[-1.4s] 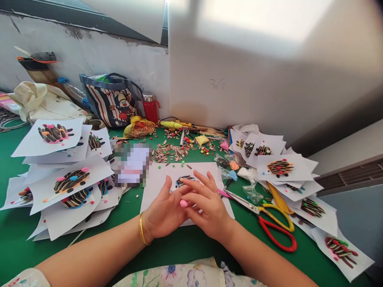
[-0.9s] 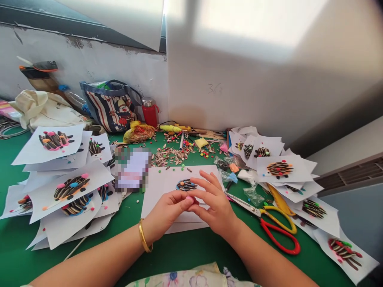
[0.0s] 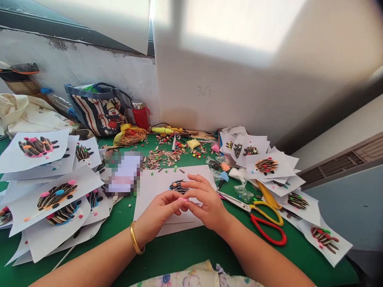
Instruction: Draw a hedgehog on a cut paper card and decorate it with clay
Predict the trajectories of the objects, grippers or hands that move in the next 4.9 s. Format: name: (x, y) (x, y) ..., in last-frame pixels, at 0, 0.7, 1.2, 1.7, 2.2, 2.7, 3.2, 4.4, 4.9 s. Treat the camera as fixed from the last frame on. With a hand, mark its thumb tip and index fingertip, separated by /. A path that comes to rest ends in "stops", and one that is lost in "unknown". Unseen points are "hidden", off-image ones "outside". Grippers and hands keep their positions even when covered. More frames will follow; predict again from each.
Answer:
pink clay ball: (185, 201) (185, 200) (179, 196) (181, 197) (176, 192) (172, 188) (168, 184) (169, 183) (176, 190)
left hand: (186, 200)/(186, 203) (184, 198)/(183, 205) (178, 192)/(185, 190) (182, 197)/(182, 199) (179, 193)/(181, 198) (176, 190)/(179, 189) (148, 178)/(170, 176) (148, 178)/(174, 177) (153, 180)/(180, 182)
right hand: (185, 202)/(182, 201) (184, 203)/(183, 199) (190, 196)/(182, 191) (187, 198)/(188, 199) (183, 204)/(185, 205) (182, 204)/(183, 205) (160, 240)/(154, 218) (161, 241)/(156, 216) (167, 221)/(157, 225)

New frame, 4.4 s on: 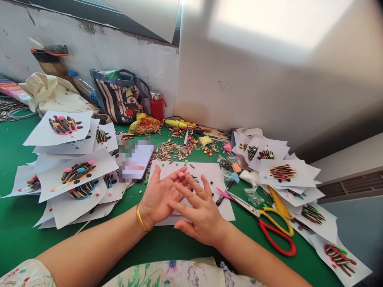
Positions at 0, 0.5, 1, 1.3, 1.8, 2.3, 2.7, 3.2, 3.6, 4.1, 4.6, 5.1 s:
pink clay ball: (181, 175) (188, 182) (172, 167) (171, 169) hidden hidden hidden hidden hidden hidden (192, 197) hidden
left hand: (162, 166)/(186, 169) (167, 169)/(192, 175) (152, 158)/(175, 158) (161, 159)/(176, 163) (182, 188)/(184, 188) (182, 187)/(182, 186) (182, 186)/(182, 187) (182, 186)/(182, 187) (182, 186)/(181, 187) (191, 189)/(187, 194) (194, 193)/(189, 203) (177, 169)/(177, 173)
right hand: (170, 228)/(167, 203) (178, 211)/(168, 212) (200, 183)/(199, 183) (191, 188)/(190, 188) (190, 188)/(188, 185) (190, 188)/(188, 184) (188, 188)/(188, 187) (190, 187)/(190, 186) (191, 187)/(191, 183) (189, 196)/(188, 188) (192, 197)/(189, 192) (217, 174)/(213, 171)

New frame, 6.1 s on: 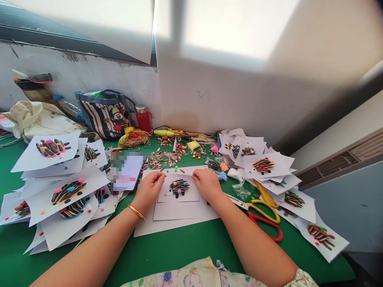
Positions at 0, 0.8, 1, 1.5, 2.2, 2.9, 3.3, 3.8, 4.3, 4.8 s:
paper card with blue clay hedgehog: (179, 189) (185, 190) (183, 194) (113, 184) (66, 199) stops
blank white paper card: (175, 210) (175, 210) (175, 210) (175, 210) (175, 210) (175, 210) (188, 205) (186, 211) stops
left hand: (165, 176)/(165, 179) (167, 183)/(169, 186) (165, 195)/(167, 194) (89, 204)/(95, 192) (69, 211)/(57, 197) (187, 220)/(187, 223) (185, 220)/(185, 222) (172, 167)/(174, 168) (182, 167)/(181, 167) (197, 172)/(197, 171)
right hand: (194, 177)/(193, 179) (200, 175)/(201, 179) (199, 177)/(198, 178) (202, 176)/(195, 178) (206, 182)/(205, 180) (207, 180)/(202, 177) (205, 184)/(201, 179) (221, 169)/(217, 167) (223, 168)/(218, 166) (212, 175)/(208, 174)

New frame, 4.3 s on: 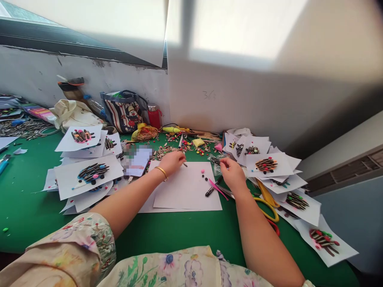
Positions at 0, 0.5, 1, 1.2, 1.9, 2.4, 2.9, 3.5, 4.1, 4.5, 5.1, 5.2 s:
blank white paper card: (180, 190) (180, 190) (180, 190) (180, 190) (176, 188) (180, 187) (196, 184) (192, 158) (190, 172) stops
left hand: (185, 160)/(184, 161) (198, 166)/(199, 165) (199, 210)/(198, 200) (196, 209)/(196, 207) (193, 213)/(193, 212) (177, 202)/(182, 204) (176, 192)/(182, 193) (182, 160)/(172, 148) (186, 170)/(185, 165) (186, 170)/(184, 168) stops
right hand: (222, 164)/(219, 162) (212, 169)/(209, 168) (207, 174)/(206, 173) (209, 171)/(207, 172) (205, 174)/(203, 172) (208, 171)/(205, 170) (202, 176)/(198, 167) (203, 169)/(204, 162) (201, 171)/(202, 170) stops

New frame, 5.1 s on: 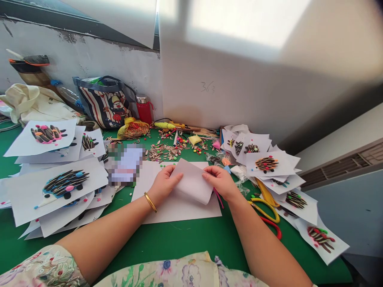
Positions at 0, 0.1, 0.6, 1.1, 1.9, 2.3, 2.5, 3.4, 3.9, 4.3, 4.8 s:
blank white paper card: (193, 181) (193, 181) (193, 181) (193, 183) (191, 173) (193, 172) (190, 176) (193, 170) (189, 174) (191, 197) (192, 189)
left hand: (185, 173)/(182, 171) (185, 173)/(182, 171) (185, 174)/(182, 171) (185, 175)/(183, 173) (187, 176)/(187, 171) (186, 174)/(185, 170) (183, 171)/(182, 168) (189, 175)/(188, 182) (179, 169)/(181, 172) (184, 186)/(189, 190) (184, 179)/(187, 178)
right hand: (202, 175)/(202, 174) (202, 175)/(202, 174) (202, 175)/(202, 174) (202, 177)/(202, 178) (202, 172)/(200, 173) (202, 170)/(202, 171) (201, 172)/(200, 174) (205, 169)/(203, 168) (200, 175)/(202, 164) (197, 183)/(194, 186) (200, 179)/(196, 182)

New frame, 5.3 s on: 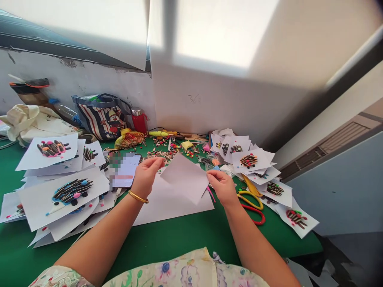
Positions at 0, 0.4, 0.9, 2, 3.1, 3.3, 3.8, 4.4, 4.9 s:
blank white paper card: (185, 178) (188, 177) (176, 171) (169, 168) (172, 169) (176, 171) (176, 172) (184, 179) (184, 180)
scissors with red and yellow handles: (248, 204) (248, 204) (239, 199) (209, 222) (210, 218) (209, 216) (209, 213) stops
left hand: (166, 161)/(167, 161) (188, 182)/(187, 178) (177, 177)/(176, 173) (170, 173)/(171, 169) (173, 174)/(174, 169) (178, 177)/(179, 173) (179, 178)/(178, 174) (183, 184)/(185, 179) (183, 184)/(185, 179)
right hand: (208, 175)/(205, 175) (215, 189)/(212, 189) (252, 212)/(242, 202) (217, 228)/(198, 218) (218, 219)/(202, 217) (218, 218)/(199, 215) (222, 208)/(202, 213) (226, 207)/(202, 213) (225, 206)/(204, 211)

